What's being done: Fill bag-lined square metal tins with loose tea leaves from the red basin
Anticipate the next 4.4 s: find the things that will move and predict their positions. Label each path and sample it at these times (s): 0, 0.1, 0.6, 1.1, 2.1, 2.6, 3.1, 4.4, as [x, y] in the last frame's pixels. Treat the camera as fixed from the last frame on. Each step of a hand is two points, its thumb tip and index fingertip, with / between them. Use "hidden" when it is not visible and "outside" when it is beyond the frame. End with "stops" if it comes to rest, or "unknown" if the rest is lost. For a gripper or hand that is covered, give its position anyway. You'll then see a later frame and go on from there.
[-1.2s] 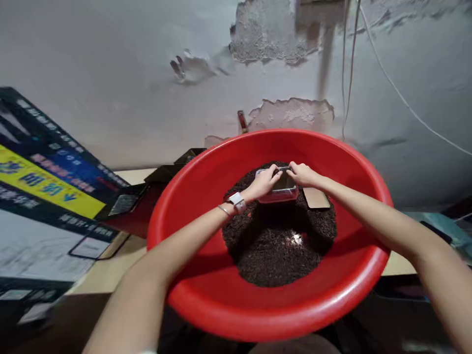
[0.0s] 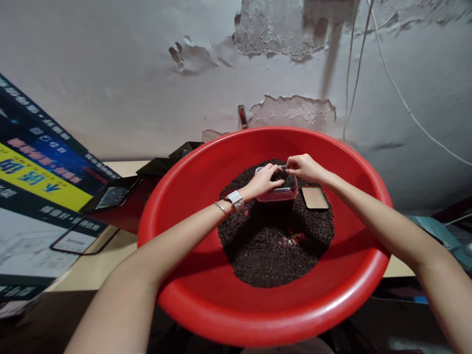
left hand: [283, 181]/[283, 174] [283, 183]/[284, 176] [282, 175]/[284, 174] [281, 176]/[283, 177] [262, 228]/[261, 214] [256, 252]/[271, 217] [258, 244]/[275, 238] [284, 183]/[283, 172]
right hand: [288, 171]/[287, 172] [289, 168]/[289, 169] [285, 173]/[283, 173] [285, 176]/[282, 176] [289, 226]/[286, 225] [290, 228]/[285, 226] [294, 230]/[295, 232] [278, 230]/[286, 213]

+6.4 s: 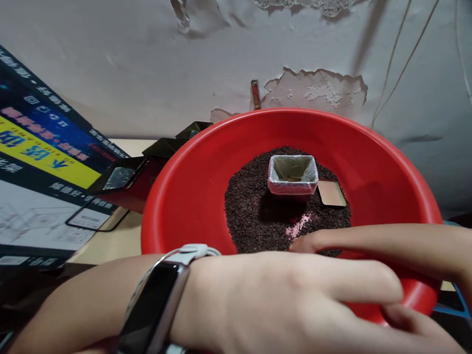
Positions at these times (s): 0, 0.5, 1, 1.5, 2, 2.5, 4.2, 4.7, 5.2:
handful of dark tea leaves: hidden hidden hidden [302, 156] [297, 166] [299, 162] hidden hidden hidden

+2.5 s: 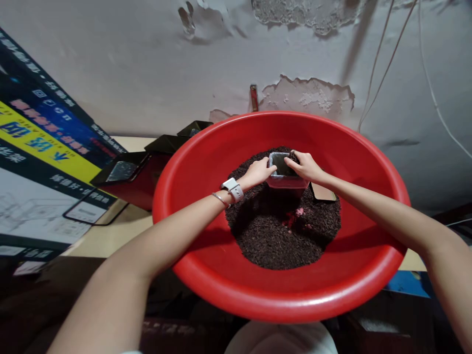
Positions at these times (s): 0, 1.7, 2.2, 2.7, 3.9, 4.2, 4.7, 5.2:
handful of dark tea leaves: [294, 158] hidden hidden hidden [291, 142] [299, 140] [296, 144] [299, 144]
left hand: [274, 166]/[272, 165] [278, 169]/[272, 167] [279, 168]/[272, 168] [278, 168]/[272, 168] [271, 156]/[270, 161] stops

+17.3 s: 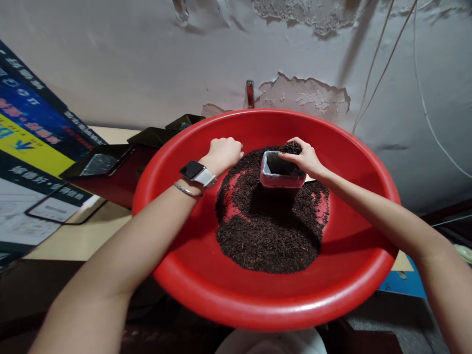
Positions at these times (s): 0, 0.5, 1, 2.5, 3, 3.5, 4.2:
handful of dark tea leaves: [291, 149] [289, 154] [290, 156] hidden hidden [272, 238] [294, 151]
left hand: [242, 153]/[240, 152] [244, 154]/[242, 152] [244, 154]/[242, 152] [252, 158]/[252, 153] stops
right hand: [280, 155]/[285, 148] [280, 160]/[283, 151] [281, 160]/[282, 151] [274, 240]/[277, 221] unknown

